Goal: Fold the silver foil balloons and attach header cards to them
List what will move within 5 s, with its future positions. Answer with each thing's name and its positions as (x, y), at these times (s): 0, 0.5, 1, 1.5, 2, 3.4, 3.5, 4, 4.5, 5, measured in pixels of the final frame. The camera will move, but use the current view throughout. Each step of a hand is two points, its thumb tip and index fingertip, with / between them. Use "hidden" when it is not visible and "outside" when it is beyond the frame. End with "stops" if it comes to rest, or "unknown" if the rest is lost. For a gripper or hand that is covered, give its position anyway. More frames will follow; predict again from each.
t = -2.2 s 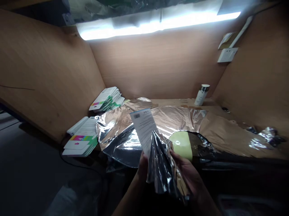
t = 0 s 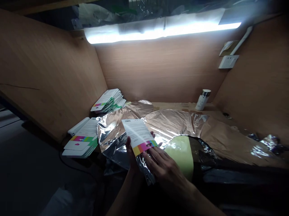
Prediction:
white printed card sleeve with colour stripe: (139, 136) (141, 136) (151, 140) (161, 143) (160, 149) (156, 134) (157, 134) (155, 133) (153, 133) (152, 134)
folded silver foil balloon: (147, 168) (149, 160) (149, 156) hidden hidden hidden hidden hidden hidden hidden
yellow sticker sheet: (182, 154) (182, 154) (182, 154) (182, 154) (182, 154) (173, 157) (172, 156) (168, 156) (166, 158) (165, 157)
right hand: (151, 169)/(141, 158) (156, 169)/(145, 156) (143, 178)/(143, 155) (148, 171)/(151, 156) (170, 174)/(165, 153) (191, 144)/(184, 143) (188, 146)/(181, 145) (180, 147)/(180, 149) (180, 148)/(178, 149) (176, 140)/(176, 143)

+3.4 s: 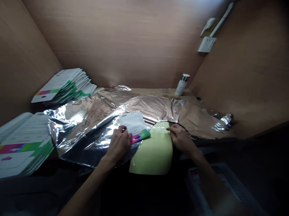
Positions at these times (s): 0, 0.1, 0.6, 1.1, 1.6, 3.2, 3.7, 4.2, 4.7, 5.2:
white printed card sleeve with colour stripe: (135, 127) (136, 126) (136, 126) (136, 127) (135, 127) (135, 141) outside outside outside outside
silver foil balloon: (151, 109) (151, 109) (151, 109) (151, 109) (151, 109) (151, 109) (151, 109) (151, 109) (161, 106) (171, 109)
yellow sticker sheet: (154, 151) (153, 151) (153, 152) (153, 154) (153, 154) hidden (159, 141) (165, 130) (160, 131) (160, 131)
left hand: (131, 134)/(130, 139) (131, 132)/(130, 138) (130, 133)/(131, 133) (130, 133)/(130, 133) (129, 133)/(131, 133) (134, 151)/(137, 149) (161, 149)/(163, 135) (170, 129)/(167, 121) (196, 142)/(194, 129) (218, 172)/(227, 170)
right hand: (171, 131)/(165, 130) (168, 134)/(162, 133) (161, 135)/(161, 137) (161, 136)/(159, 138) (157, 130)/(157, 133) unknown

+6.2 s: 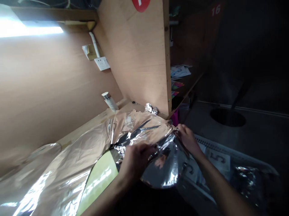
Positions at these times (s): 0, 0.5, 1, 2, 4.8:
silver foil balloon: (104, 139) (107, 139) (101, 146) (92, 169) (52, 199)
left hand: (151, 147)/(152, 153) (112, 118)/(111, 121) (131, 130)/(128, 129) (96, 157)/(87, 153) unknown
right hand: (179, 125)/(177, 130) (141, 132)/(133, 121) (133, 121)/(128, 119) (100, 132)/(106, 130) outside/(51, 206)

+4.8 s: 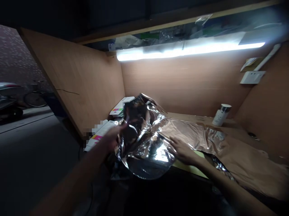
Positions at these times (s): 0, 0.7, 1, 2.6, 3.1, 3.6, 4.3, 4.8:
silver foil balloon: (142, 132) (168, 126) (171, 143) (139, 143) (146, 98) (174, 153) (172, 158) (156, 143)
right hand: (169, 147)/(166, 141) (217, 125)/(194, 131) (219, 155)/(216, 156) (156, 145)/(148, 141) (150, 68)/(148, 73) (204, 156)/(193, 153) (205, 172)/(193, 165) (178, 137)/(179, 142)

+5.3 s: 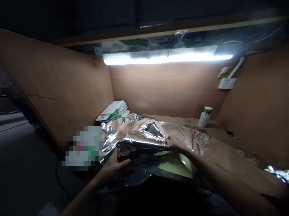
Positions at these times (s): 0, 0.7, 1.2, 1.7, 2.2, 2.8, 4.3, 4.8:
silver foil balloon: (144, 144) (146, 143) (148, 142) (175, 140) (172, 143) (169, 162) (171, 138) (169, 146)
left hand: (127, 153)/(126, 146) (150, 151)/(148, 140) (151, 156)/(148, 144) (166, 151)/(173, 148) (166, 155)/(170, 144) (152, 179)/(159, 176) (162, 144)/(160, 139) (168, 142)/(169, 142)
right hand: (165, 139)/(166, 144) (156, 136)/(159, 133) (160, 157)/(159, 148) (184, 158)/(177, 155) (194, 165)/(188, 155) (188, 189)/(178, 177) (177, 144)/(179, 149) (183, 143)/(183, 142)

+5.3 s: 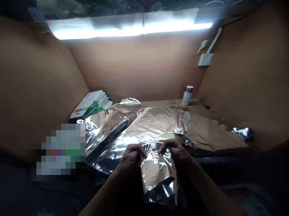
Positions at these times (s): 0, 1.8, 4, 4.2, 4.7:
silver foil balloon: (158, 173) (141, 182) (161, 186) (158, 192) (150, 179)
white printed card sleeve with colour stripe: (60, 152) (74, 136) (125, 151) (125, 149) (127, 145)
left hand: (143, 153)/(145, 156) (42, 154)/(38, 160) (120, 163)/(139, 142) (114, 159)/(132, 137) (122, 156)/(137, 137)
right hand: (161, 150)/(160, 152) (148, 164)/(145, 158) (160, 165)/(156, 163) (155, 168)/(157, 173) (148, 153)/(149, 155)

